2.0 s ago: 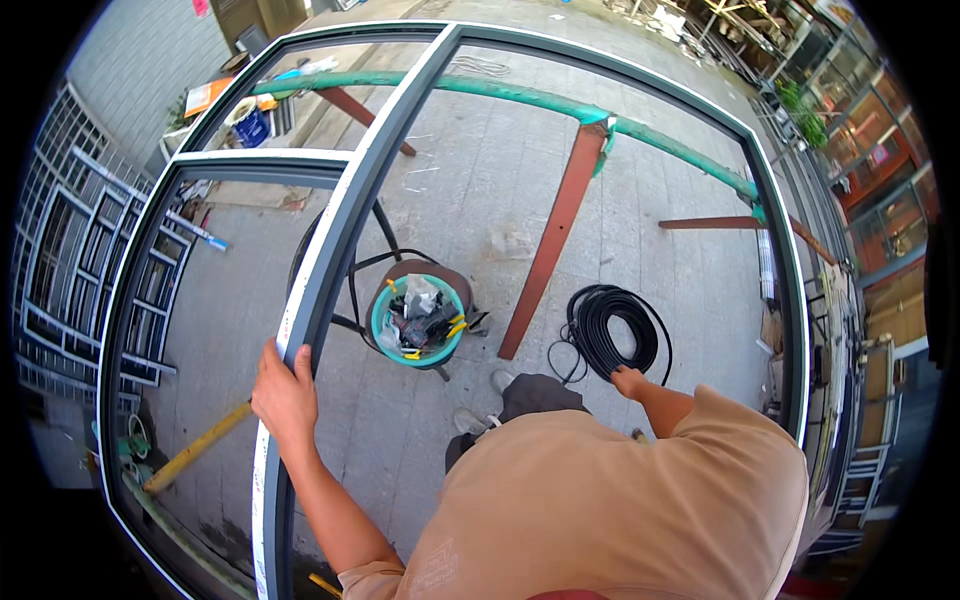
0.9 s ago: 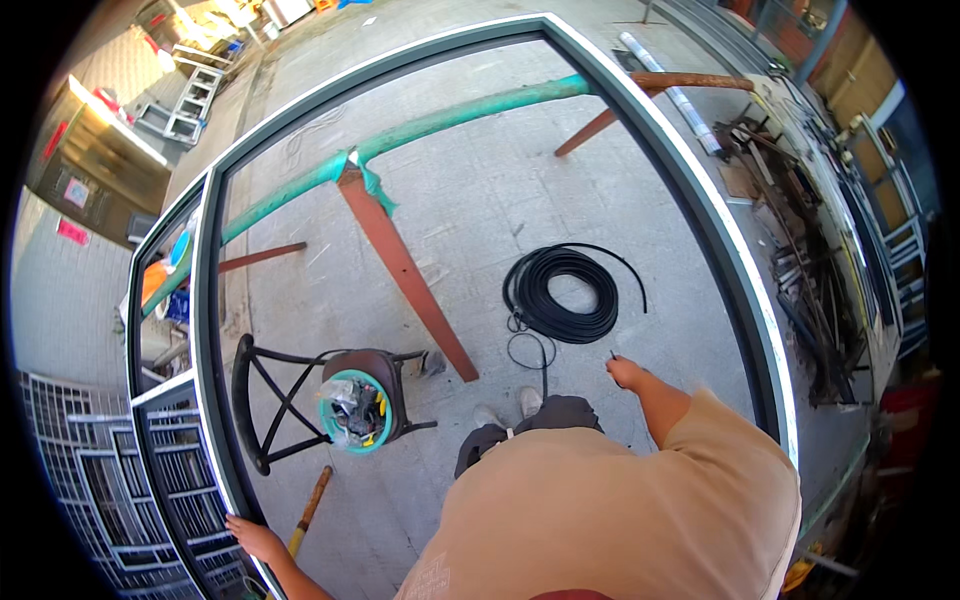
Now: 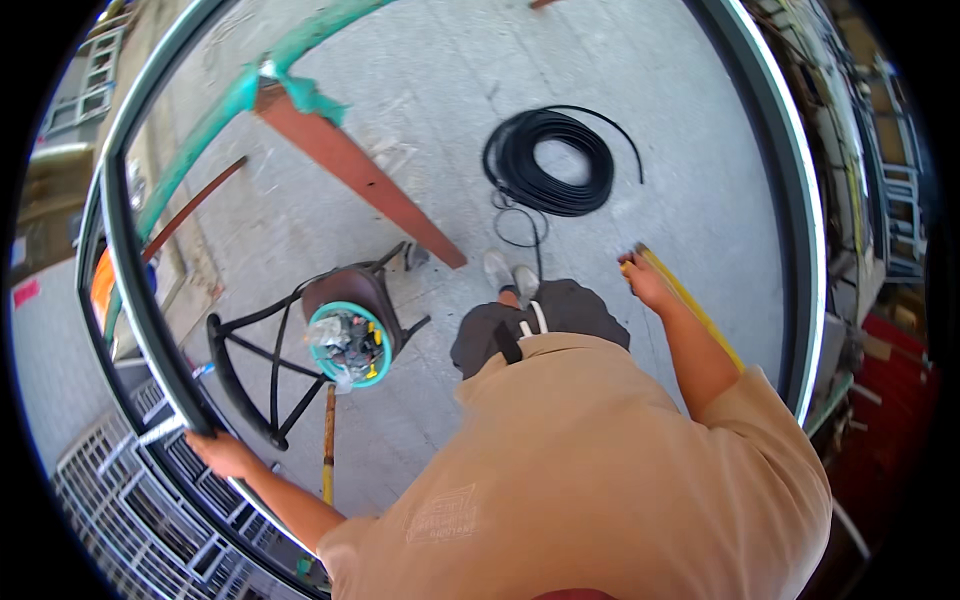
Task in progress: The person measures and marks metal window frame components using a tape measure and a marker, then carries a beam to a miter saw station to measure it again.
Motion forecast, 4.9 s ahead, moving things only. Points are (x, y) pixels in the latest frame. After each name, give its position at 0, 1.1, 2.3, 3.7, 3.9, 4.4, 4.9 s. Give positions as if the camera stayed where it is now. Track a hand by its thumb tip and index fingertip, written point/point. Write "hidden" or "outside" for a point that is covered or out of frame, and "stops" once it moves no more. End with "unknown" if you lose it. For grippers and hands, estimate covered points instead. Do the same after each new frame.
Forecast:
yellow tape measure: (626, 262) (655, 238) (721, 235) (782, 43) (760, 11) outside outside
left hand: (210, 437)/(184, 434) (521, 265)/(520, 258) (752, 154)/(750, 154) outside outside (696, 11)/(698, 17) outside
right hand: (624, 266)/(619, 265) (655, 244)/(653, 231) (721, 238)/(722, 235) (773, 29)/(775, 39) (750, 5)/(752, 13) outside outside

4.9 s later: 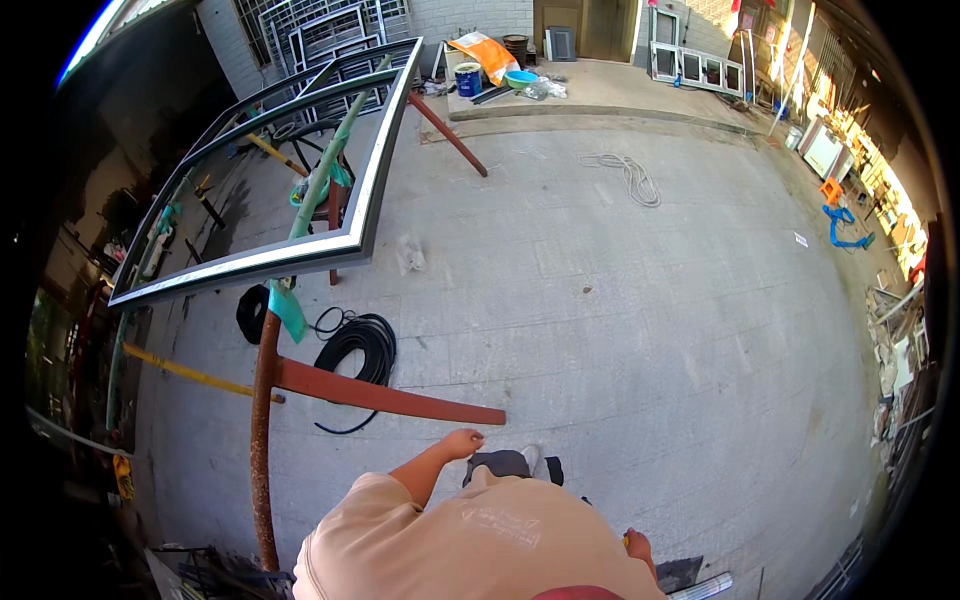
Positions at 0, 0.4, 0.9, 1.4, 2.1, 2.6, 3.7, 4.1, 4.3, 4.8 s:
yellow tape measure: (610, 523) (635, 410) (645, 280) (619, 205) (587, 134) hidden (465, 59) (414, 40) (407, 32) (390, 38)
left hand: (479, 445)/(479, 443) (517, 349)/(515, 348) (481, 381)/(480, 388) (472, 192)/(470, 196) (500, 207)/(501, 217) (481, 87)/(478, 90) (411, 41)/(408, 40) (408, 35)/(405, 36) (407, 35)/(404, 36) (384, 37)/(382, 39)
right hand: (622, 534)/(623, 535) (635, 487)/(637, 486) (635, 268)/(637, 277) (631, 265)/(636, 274) (582, 129)/(584, 136) (592, 147)/(594, 150) (459, 57)/(461, 61) (415, 39)/(409, 43) (410, 31)/(399, 33) (392, 45)/(387, 48)

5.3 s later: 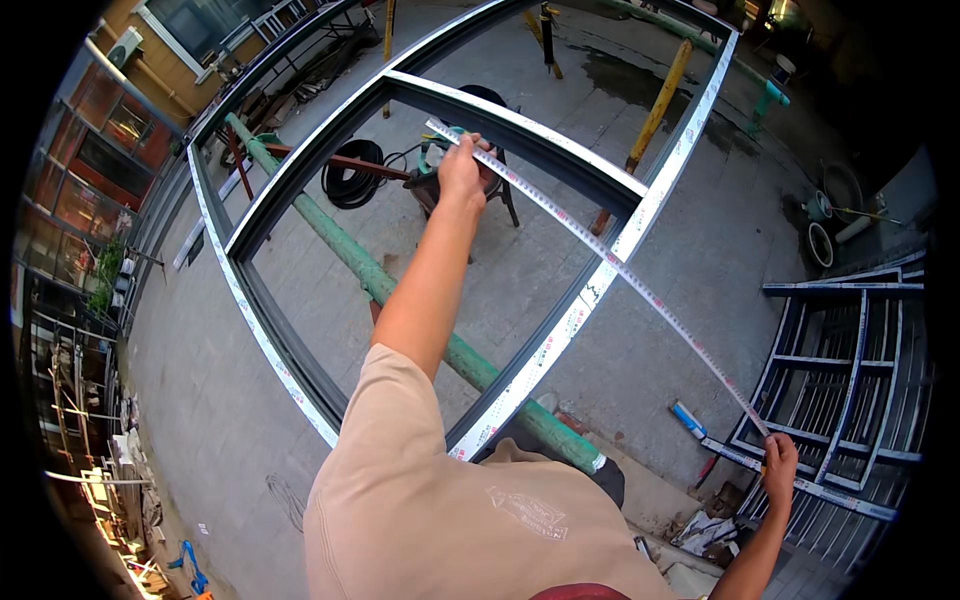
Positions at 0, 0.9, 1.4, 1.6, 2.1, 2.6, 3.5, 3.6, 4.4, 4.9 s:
yellow tape measure: (766, 457) (720, 270) (717, 260) (724, 261) (718, 260) (717, 259) (716, 257) (716, 257) (722, 268) (715, 256)
left hand: (459, 136)/(472, 136) (529, 139)/(544, 141) (519, 136)/(531, 138) stops
right hand: (771, 438)/(767, 444) (722, 273)/(725, 275) (718, 264)/(721, 267) stops

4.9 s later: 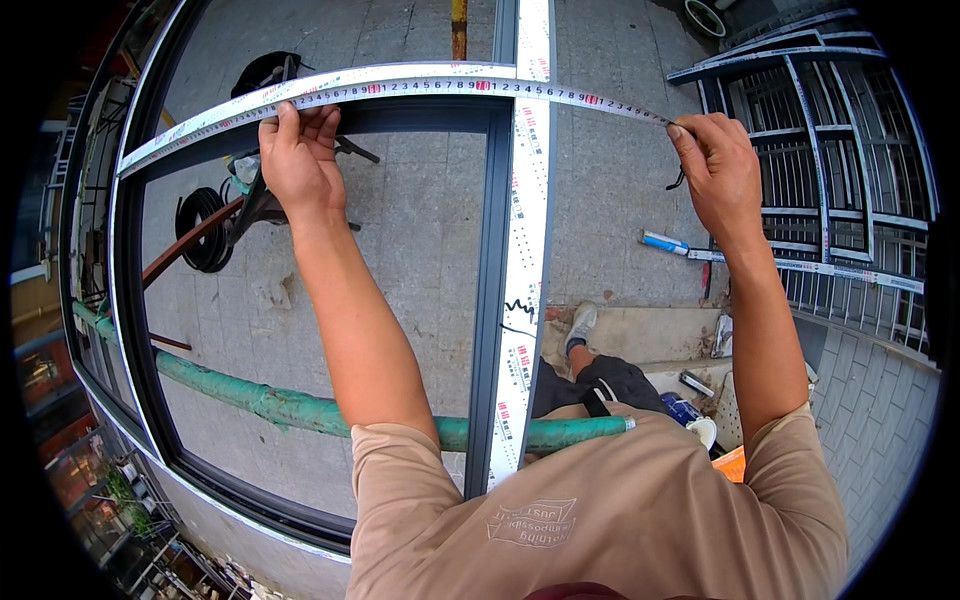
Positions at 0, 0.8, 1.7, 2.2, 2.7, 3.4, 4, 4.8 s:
yellow tape measure: (677, 129) (677, 130) (678, 130) (719, 320) (675, 489) outside (570, 590) (585, 563)
left hand: (281, 106)/(294, 99) (280, 106)/(292, 100) (281, 108)/(295, 99) (260, 225)/(267, 217) (244, 462)/(240, 453) (236, 485)/(236, 479) (232, 488)/(232, 479) (224, 481)/(223, 472)
right hand: (676, 133)/(680, 131) (676, 134)/(681, 133) (678, 135)/(682, 133) (710, 285)/(712, 284) (674, 424)/(679, 420) (614, 537)/(618, 536) (599, 543)/(607, 539) (591, 549)/(599, 543)

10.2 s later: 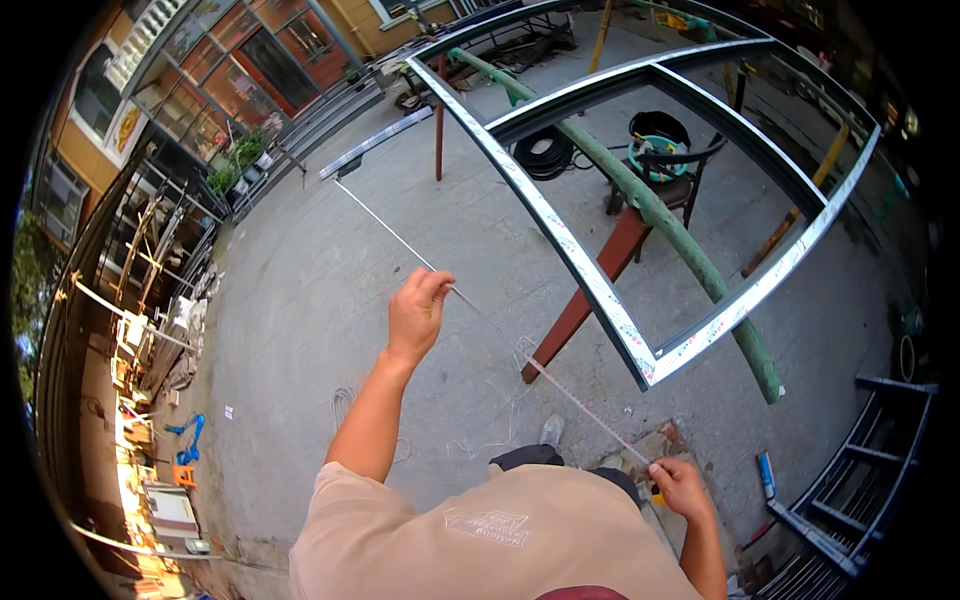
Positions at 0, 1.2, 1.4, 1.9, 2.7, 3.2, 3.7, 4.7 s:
yellow tape measure: (660, 492) (548, 354) (528, 341) (506, 269) (453, 232) (432, 156) (429, 157) (417, 62)
left hand: (448, 286)/(449, 281) (178, 286)/(181, 272) (192, 266)/(195, 254) (224, 210)/(226, 204) (257, 119)/(260, 116) unknown
right hand: (653, 470)/(651, 475) (528, 344)/(538, 354) (509, 331)/(519, 341) (491, 264)/(501, 272) (446, 225)/(450, 234) (425, 152)/(431, 158) (429, 151)/(428, 158) (419, 56)/(418, 61)

